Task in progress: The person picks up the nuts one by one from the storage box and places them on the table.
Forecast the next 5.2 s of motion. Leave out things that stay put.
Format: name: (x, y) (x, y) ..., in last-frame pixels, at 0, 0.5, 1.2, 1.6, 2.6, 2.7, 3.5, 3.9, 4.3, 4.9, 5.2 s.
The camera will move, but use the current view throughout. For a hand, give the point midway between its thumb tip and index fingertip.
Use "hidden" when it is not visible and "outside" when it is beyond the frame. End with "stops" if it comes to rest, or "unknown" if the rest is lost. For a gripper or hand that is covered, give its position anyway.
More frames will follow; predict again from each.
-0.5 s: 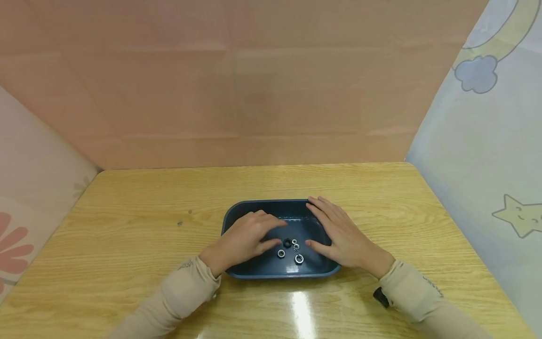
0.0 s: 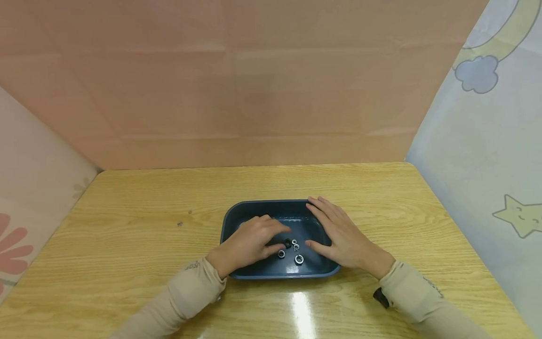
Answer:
black hex nut: (288, 243) (288, 243) (288, 244) (287, 244) (283, 245) (283, 245) (262, 228) (246, 220) (226, 211) (209, 208) (200, 208)
left hand: (292, 243) (295, 246) (293, 248) (292, 249) (289, 250) (289, 250) (268, 234) (250, 225) (231, 215) (211, 211) (202, 212)

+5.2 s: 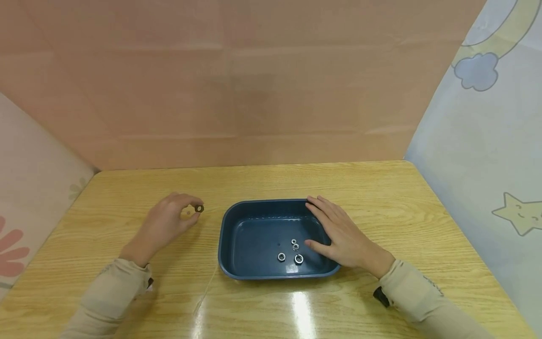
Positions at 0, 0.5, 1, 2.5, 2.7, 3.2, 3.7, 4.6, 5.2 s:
black hex nut: (199, 208) (187, 210) (179, 210) (174, 215) stops
left hand: (201, 213) (188, 214) (182, 215) (176, 219) (176, 218) (184, 214) (195, 213) (217, 215) (239, 218)

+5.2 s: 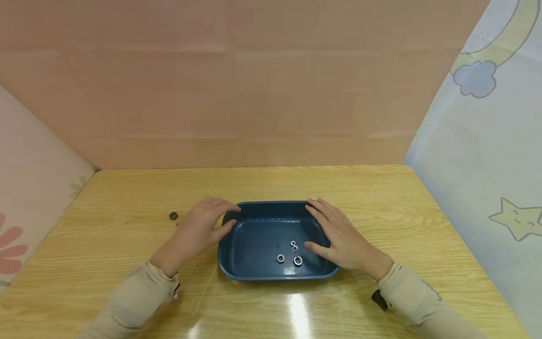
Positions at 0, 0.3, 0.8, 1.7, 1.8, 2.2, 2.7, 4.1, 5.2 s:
medium silver nut: (280, 258) (280, 258) (280, 258) (280, 258) (280, 258) (280, 258) (280, 258) (288, 248) (328, 229)
left hand: (240, 219) (247, 223) (253, 223) stops

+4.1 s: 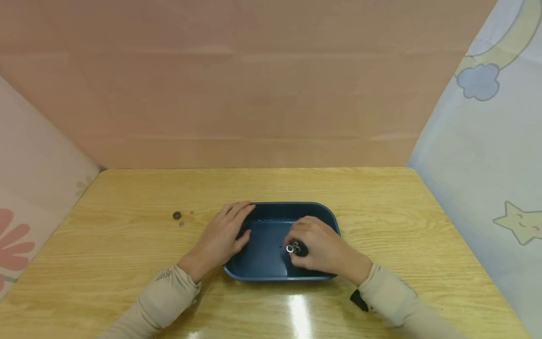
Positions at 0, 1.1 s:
medium silver nut: (290, 249) (330, 230)
right hand: (292, 254) (335, 234)

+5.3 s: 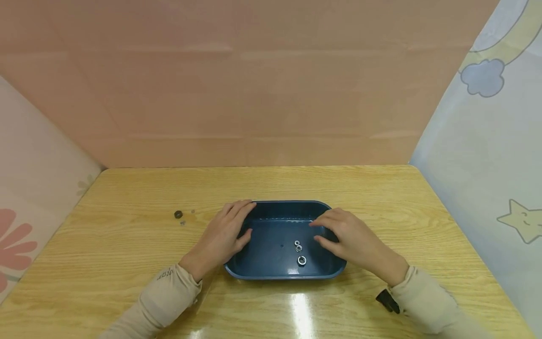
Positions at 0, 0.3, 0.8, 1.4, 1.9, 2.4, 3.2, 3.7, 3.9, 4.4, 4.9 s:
right hand: (318, 234) (309, 239) (300, 242) (293, 246) (292, 249) (296, 249) (301, 248) (300, 244) (300, 244) (300, 243) (307, 241)

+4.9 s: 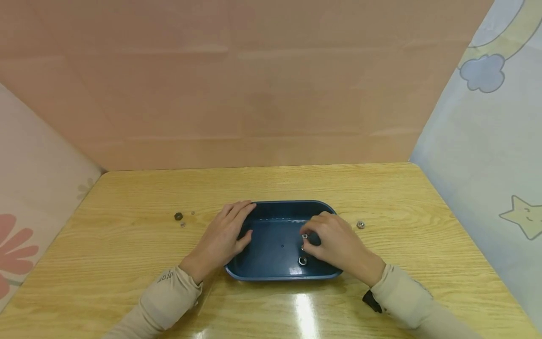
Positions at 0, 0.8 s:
small silver nut: (305, 236) (333, 227)
right hand: (308, 241) (338, 230)

